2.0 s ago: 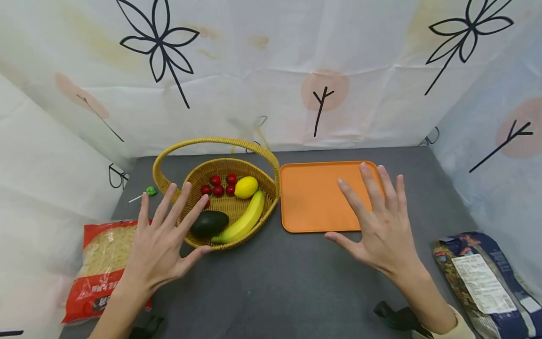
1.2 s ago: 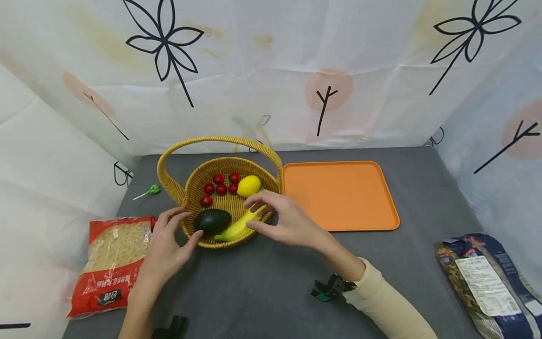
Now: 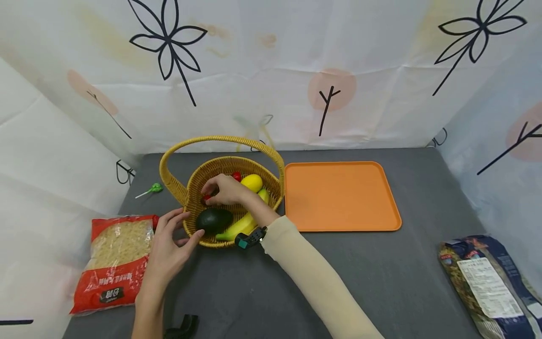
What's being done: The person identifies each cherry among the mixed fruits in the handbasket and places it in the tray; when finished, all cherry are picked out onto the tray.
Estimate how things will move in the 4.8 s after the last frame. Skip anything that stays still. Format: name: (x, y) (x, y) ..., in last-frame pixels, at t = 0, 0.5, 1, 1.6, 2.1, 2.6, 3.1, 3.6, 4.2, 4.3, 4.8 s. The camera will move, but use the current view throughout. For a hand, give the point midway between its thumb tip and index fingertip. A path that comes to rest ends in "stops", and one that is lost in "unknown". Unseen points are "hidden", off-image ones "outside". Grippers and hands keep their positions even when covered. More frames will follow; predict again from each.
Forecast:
red cherry: (207, 200) (207, 200) (208, 199) (219, 196) (276, 212) (303, 181) (295, 176) stops
right hand: (201, 199) (202, 201) (201, 201) (213, 201) (270, 216) (299, 183) (292, 177) (293, 176) (299, 174) (299, 176) (285, 196)

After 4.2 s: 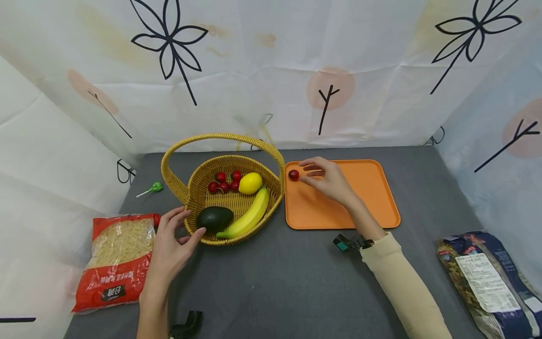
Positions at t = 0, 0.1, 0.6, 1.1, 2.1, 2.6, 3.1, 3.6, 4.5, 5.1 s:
red cherry: (213, 187) (213, 187) (213, 187) (213, 187) (209, 189) (206, 195) (206, 200) (206, 199) (225, 195) (294, 197)
right hand: (299, 173) (299, 174) (285, 193) (233, 195) (204, 190) (202, 195) (203, 202) (201, 200) (220, 198) (291, 202)

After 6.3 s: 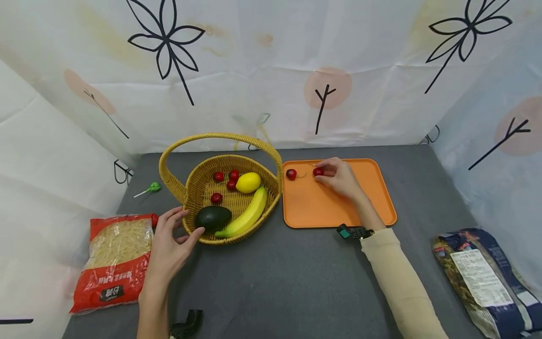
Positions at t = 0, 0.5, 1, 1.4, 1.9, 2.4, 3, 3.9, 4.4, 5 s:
right hand: (315, 172) (314, 174) (314, 173) (313, 168) (291, 174) (287, 173) (287, 168) (269, 190) (217, 195) (207, 198)

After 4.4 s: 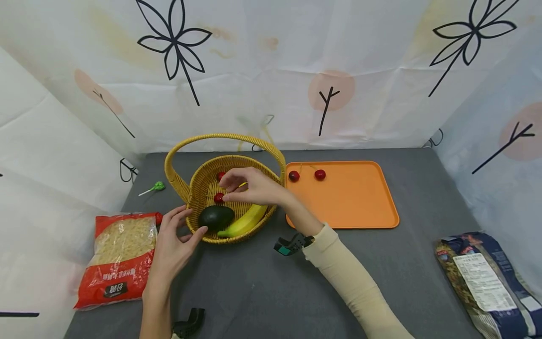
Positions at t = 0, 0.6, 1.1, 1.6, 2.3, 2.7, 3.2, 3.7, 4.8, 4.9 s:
red cherry: (218, 198) (218, 197) (216, 200) (214, 194) (236, 196) (279, 203) (328, 174) (337, 173) stops
right hand: (221, 194) (210, 198) (211, 201) (209, 197) (229, 201) (274, 209) (326, 176) (334, 175) stops

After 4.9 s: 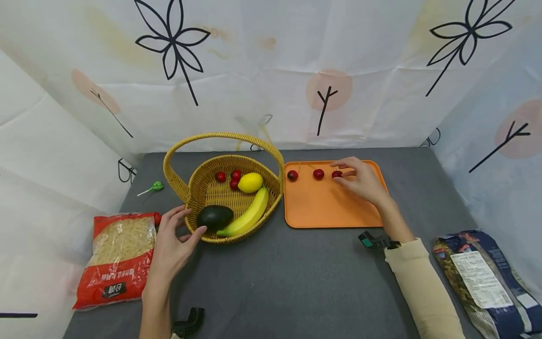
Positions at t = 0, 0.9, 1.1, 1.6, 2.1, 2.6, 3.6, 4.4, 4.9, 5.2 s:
red cherry: (220, 177) (220, 177) (220, 177) (220, 177) (220, 174) (211, 184) (207, 189) (231, 196) (283, 202) (300, 198)
right hand: (333, 174) (260, 198) (236, 191) (212, 175) (213, 175) (207, 183) (201, 192) (227, 201) (278, 209) (295, 202)

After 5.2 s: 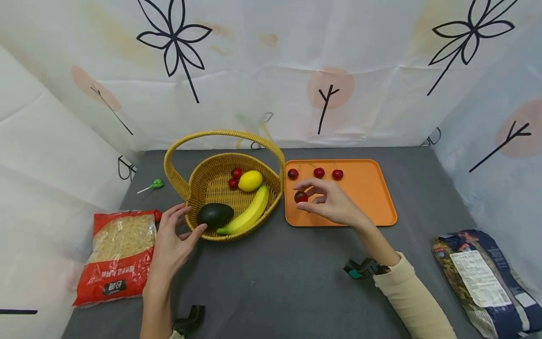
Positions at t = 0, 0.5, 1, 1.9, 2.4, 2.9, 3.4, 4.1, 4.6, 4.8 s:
red cherry: (233, 184) (233, 184) (233, 184) (233, 184) (233, 184) (233, 184) (224, 187) (213, 191) (208, 195) (210, 195)
right hand: (296, 201) (298, 196) (293, 202) (297, 198) (296, 196) (242, 197) (202, 185) (205, 194) stops

